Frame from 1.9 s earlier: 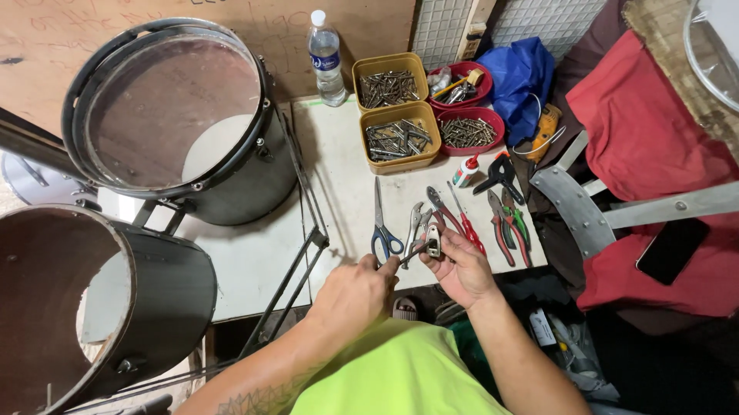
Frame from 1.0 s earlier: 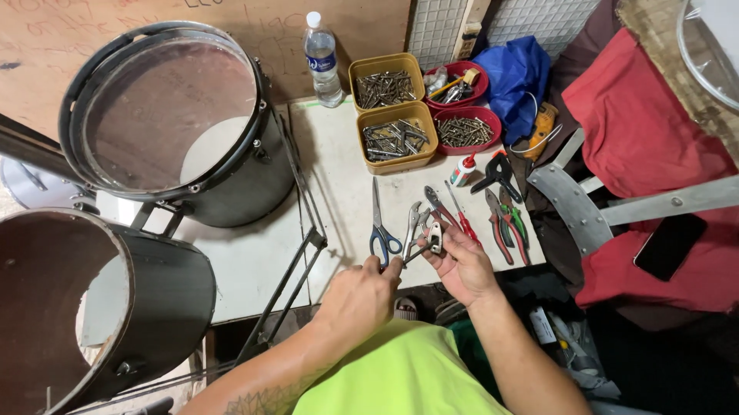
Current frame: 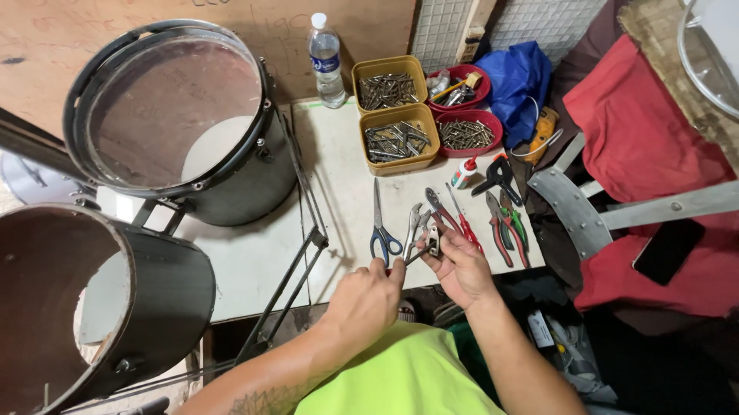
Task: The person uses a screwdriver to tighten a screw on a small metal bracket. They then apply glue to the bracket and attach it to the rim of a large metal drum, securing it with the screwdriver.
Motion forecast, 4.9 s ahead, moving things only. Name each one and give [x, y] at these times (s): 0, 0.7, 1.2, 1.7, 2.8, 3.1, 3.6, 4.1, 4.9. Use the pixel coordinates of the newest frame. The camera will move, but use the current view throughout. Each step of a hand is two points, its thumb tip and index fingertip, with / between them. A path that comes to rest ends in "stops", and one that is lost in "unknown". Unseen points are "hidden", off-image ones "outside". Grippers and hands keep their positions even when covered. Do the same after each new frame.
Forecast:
small metal bracket (drum lug): [433, 239] [443, 235] [439, 237] [431, 241] [427, 241] [437, 273] [436, 273] [438, 277] [434, 281]
screwdriver with red and black handle: [394, 269] [395, 271] [384, 276] [380, 274] [372, 246] [369, 248] [379, 268] [383, 273] [395, 283]
small metal spring insert: hidden hidden hidden hidden [396, 246] [394, 248] [404, 272] [405, 277] hidden
left hand: [381, 286]/[396, 259] [397, 285]/[399, 260] [391, 286]/[393, 272] [378, 287]/[384, 271] [397, 256]/[396, 242] [396, 260]/[393, 245] [409, 278]/[406, 263] [414, 283]/[410, 270] [412, 288]/[398, 290]
right hand: [440, 242]/[434, 226] [451, 235]/[442, 222] [449, 236]/[439, 221] [437, 241]/[432, 224] [428, 238]/[425, 226] [427, 247]/[416, 243] [413, 271]/[397, 272] [418, 275]/[401, 267] [411, 282]/[404, 282]

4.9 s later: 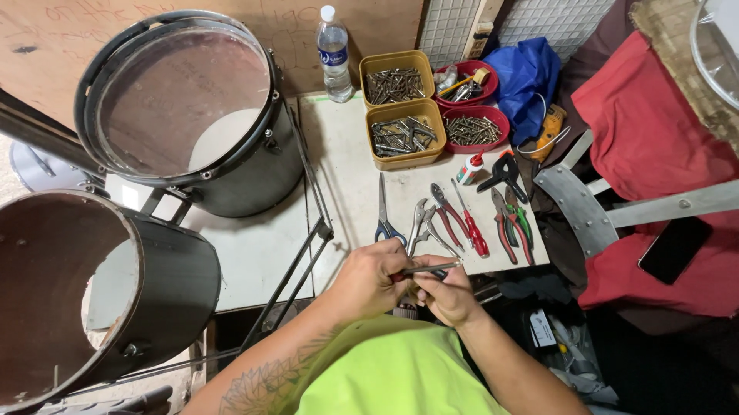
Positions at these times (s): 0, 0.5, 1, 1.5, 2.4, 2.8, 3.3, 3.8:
small metal bracket (drum lug): [439, 274] [440, 276] [436, 276] [432, 273] [449, 266] [430, 277] [429, 258] [429, 255]
screwdriver with red and black handle: [401, 274] [399, 272] [400, 271] [407, 270] [386, 251] [404, 256] [385, 248] [403, 244]
left hand: [417, 280]/[403, 282] [415, 278]/[405, 276] [419, 285]/[403, 276] [413, 283]/[393, 281] [406, 265]/[405, 251] [414, 269]/[406, 262] [408, 266]/[402, 254] [416, 252]/[421, 239]
right hand: [416, 275]/[409, 275] [415, 274]/[413, 278] [410, 277]/[403, 279] [411, 273]/[401, 272] [441, 251]/[417, 224] [422, 262]/[400, 229] [434, 239]/[425, 238] [435, 237]/[418, 238]

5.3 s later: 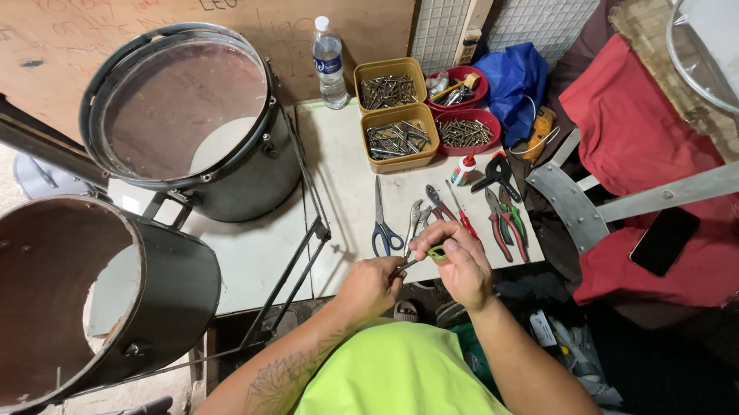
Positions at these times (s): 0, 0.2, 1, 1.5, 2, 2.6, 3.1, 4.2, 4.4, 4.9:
small metal bracket (drum lug): [436, 254] [432, 258] [440, 248] [449, 245] [432, 248] [392, 241] [364, 222] [354, 229] [354, 228] [371, 212]
screwdriver with red and black handle: [398, 270] [399, 268] [396, 283] [376, 278] [387, 279] [353, 265] [345, 277] [317, 256] [311, 262] [310, 257]
left hand: [398, 280]/[406, 263] [398, 280]/[405, 263] [383, 294]/[384, 289] [388, 291]/[392, 275] [409, 287]/[416, 261] [370, 268]/[368, 260] [361, 287]/[367, 227] [301, 261]/[303, 268] [294, 265]/[294, 271] [315, 262]/[314, 247]
right hand: [450, 240]/[433, 242] [442, 247]/[424, 246] [452, 231]/[442, 240] [446, 248]/[439, 235] [429, 238]/[423, 216] [402, 243]/[384, 217] [369, 229]/[355, 211] [353, 236]/[343, 217] [359, 230]/[345, 215] [380, 216]/[368, 194]

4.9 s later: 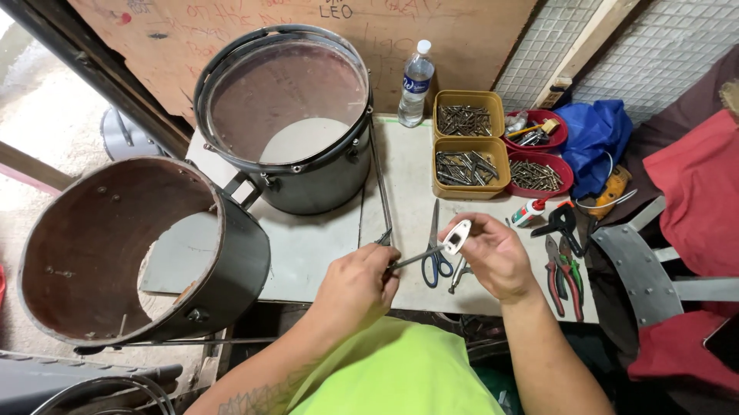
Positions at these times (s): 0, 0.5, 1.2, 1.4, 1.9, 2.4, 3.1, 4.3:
small metal bracket (drum lug): [456, 236] [464, 257] [466, 260] [465, 260] [461, 258] [452, 257] [490, 263] [517, 299]
screwdriver with red and black handle: [390, 267] [427, 260] [451, 264] [451, 264] [447, 256] [438, 258] [406, 265] [437, 276]
left hand: [395, 273]/[396, 259] [453, 257]/[456, 251] [462, 261]/[468, 262] [458, 263]/[465, 265] [448, 263]/[454, 263] [445, 265]/[447, 265] [435, 268]/[435, 249] [443, 282]/[445, 272]
right hand: [465, 242]/[456, 218] [478, 260]/[466, 231] [477, 267]/[466, 238] [475, 268]/[465, 240] [468, 262]/[456, 238] [461, 258]/[450, 240] [501, 269]/[504, 247] [533, 301]/[515, 283]

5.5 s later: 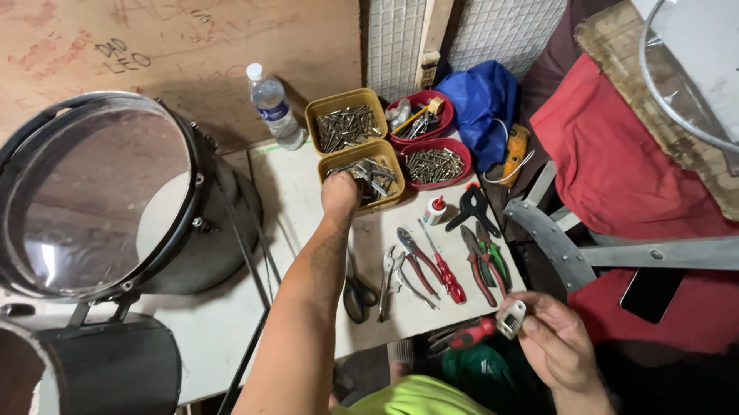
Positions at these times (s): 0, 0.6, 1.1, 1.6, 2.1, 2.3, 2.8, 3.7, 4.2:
small metal bracket (drum lug): [512, 319] [537, 327] [510, 337] outside outside outside outside outside [424, 382]
screwdriver with red and black handle: [476, 333] [496, 341] [455, 336] outside outside outside outside outside [357, 289]
long metal screw: hidden hidden [427, 336] outside outside outside outside outside hidden
left hand: [345, 184]/[347, 185] [340, 164]/[339, 162] [428, 321]/[413, 310] outside outside outside outside outside [359, 290]/[356, 285]
right hand: [528, 323]/[513, 298] [556, 332]/[543, 308] [530, 345]/[516, 313] outside/[470, 408] outside outside outside outside [441, 380]/[431, 353]

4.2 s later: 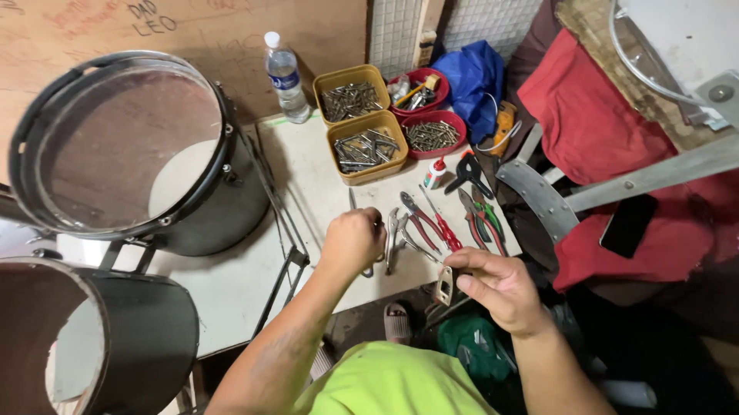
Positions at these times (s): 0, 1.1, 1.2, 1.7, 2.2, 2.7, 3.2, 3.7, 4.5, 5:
small metal bracket (drum lug): [446, 285] [411, 219] [386, 225] [397, 237] [520, 245] [558, 239] [507, 226] [492, 228] [488, 225] [485, 225]
screwdriver with red and black handle: [376, 228] [358, 283] [325, 296] [352, 289] [420, 211] [411, 230] [395, 261] [401, 263] stops
small white glue bottle with red nozzle: [434, 174] [434, 174] [434, 174] [434, 174] [434, 174] [459, 177] [452, 203] [449, 204] stops
left hand: [379, 228]/[375, 226] [363, 306]/[357, 299] [336, 318]/[329, 304] [355, 295]/[343, 301] [430, 197]/[417, 180] [460, 190]/[460, 164] [434, 212]/[455, 184] [435, 197]/[455, 184] [435, 192]/[451, 183] [433, 193]/[449, 184]
right hand: [461, 282]/[451, 261] [425, 217]/[431, 212] [402, 222]/[398, 216] [411, 235]/[404, 217] [536, 251]/[537, 231] [564, 251]/[567, 231] [514, 238]/[521, 219] [498, 239]/[504, 220] [494, 235]/[500, 217] [491, 234]/[496, 217]

